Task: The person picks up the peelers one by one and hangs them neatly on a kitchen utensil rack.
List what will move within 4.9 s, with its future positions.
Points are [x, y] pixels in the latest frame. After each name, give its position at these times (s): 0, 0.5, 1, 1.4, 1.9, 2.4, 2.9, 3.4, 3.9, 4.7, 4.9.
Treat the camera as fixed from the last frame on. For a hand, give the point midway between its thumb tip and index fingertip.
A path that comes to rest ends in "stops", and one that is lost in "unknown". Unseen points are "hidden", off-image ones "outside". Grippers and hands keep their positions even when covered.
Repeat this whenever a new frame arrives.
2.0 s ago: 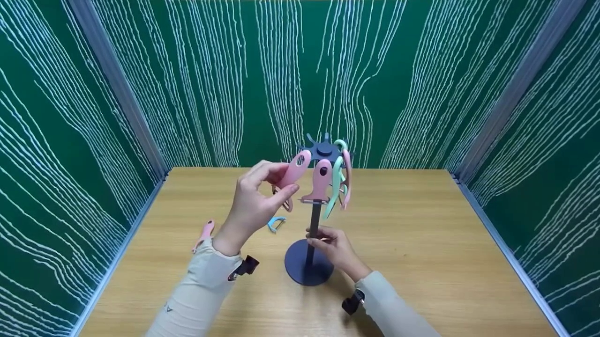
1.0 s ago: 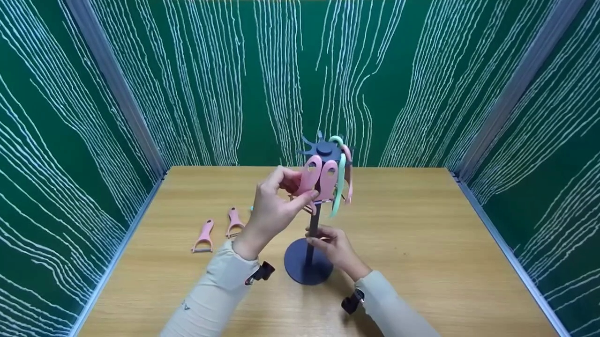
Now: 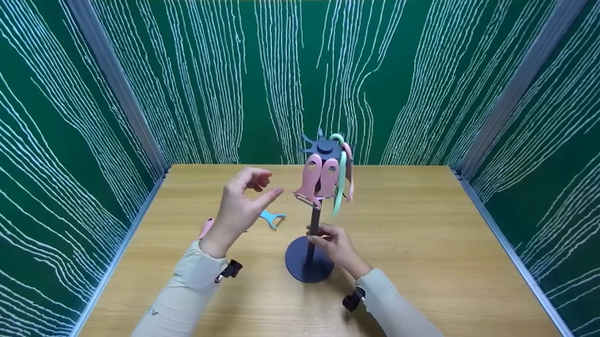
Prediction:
left hand: [290, 182] [274, 185] [263, 191] [251, 194] [243, 197] [239, 201] [238, 206] [233, 212] [229, 218] [224, 225] [222, 226]

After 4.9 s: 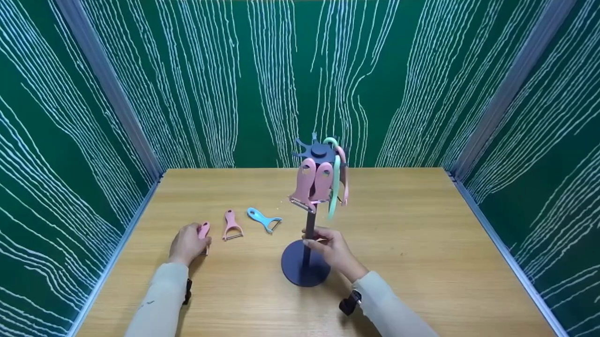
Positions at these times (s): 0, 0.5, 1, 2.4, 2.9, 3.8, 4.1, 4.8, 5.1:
pink peeler: [203, 235] [202, 235] [201, 227] [227, 205] [236, 204] [244, 199] [248, 194] [255, 186] [261, 180]
left hand: [217, 231] [215, 233] [217, 223] [243, 202] [252, 202] [260, 197] [264, 193] [272, 185] [276, 179]

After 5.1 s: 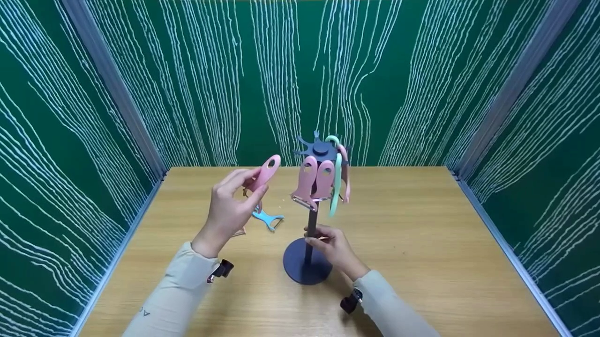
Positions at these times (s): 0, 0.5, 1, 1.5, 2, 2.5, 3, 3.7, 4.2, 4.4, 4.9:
pink peeler: [262, 178] [268, 169] [278, 166] [291, 167] [301, 178] stops
left hand: [277, 177] [281, 169] [290, 167] [301, 170] [312, 180] [311, 183] [295, 187] [275, 195] [267, 197] [263, 198] [258, 201]

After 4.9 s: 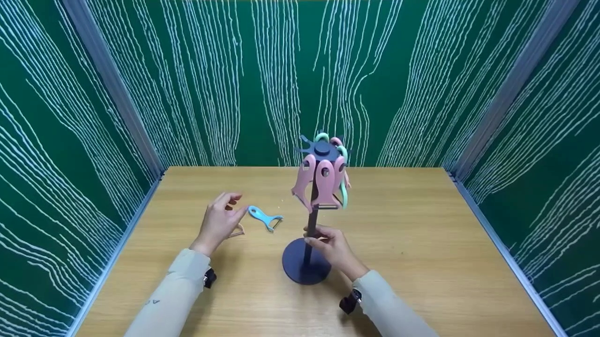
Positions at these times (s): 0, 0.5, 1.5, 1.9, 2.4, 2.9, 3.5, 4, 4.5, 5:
pink peeler: [238, 229] [238, 229] [234, 220] [235, 219] [234, 217] [229, 225] [227, 222] [229, 216] [235, 213] [243, 202]
left hand: [258, 201] [256, 206] [250, 215] [251, 215] [247, 217] [239, 223] [244, 219] [242, 216] [249, 211] [254, 201]

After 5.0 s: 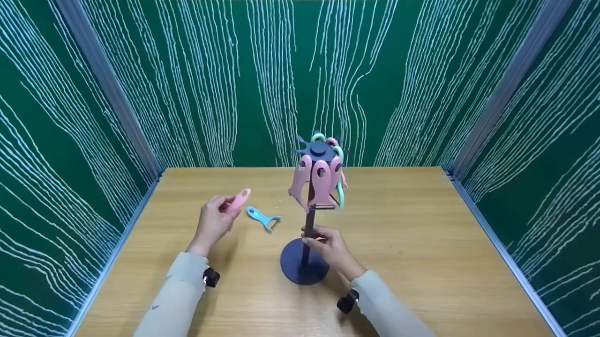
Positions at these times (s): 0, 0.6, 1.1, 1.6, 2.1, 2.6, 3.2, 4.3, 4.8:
pink peeler: [235, 205] [248, 191] [255, 181] [260, 173] [266, 165] [276, 161] [289, 166] [296, 178] [295, 179]
left hand: [251, 201] [264, 188] [271, 178] [276, 171] [281, 162] [288, 161] [302, 169] [300, 183] [287, 189]

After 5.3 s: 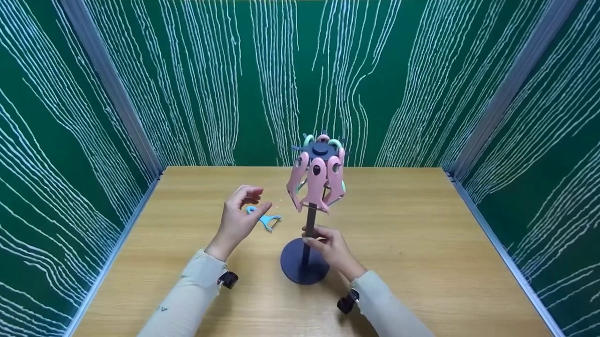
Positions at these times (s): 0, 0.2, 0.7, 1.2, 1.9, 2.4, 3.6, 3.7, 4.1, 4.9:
left hand: [280, 196] [280, 200] [282, 207] [286, 215] [284, 225] [283, 232] [274, 220] [273, 221] [271, 227] [276, 222]

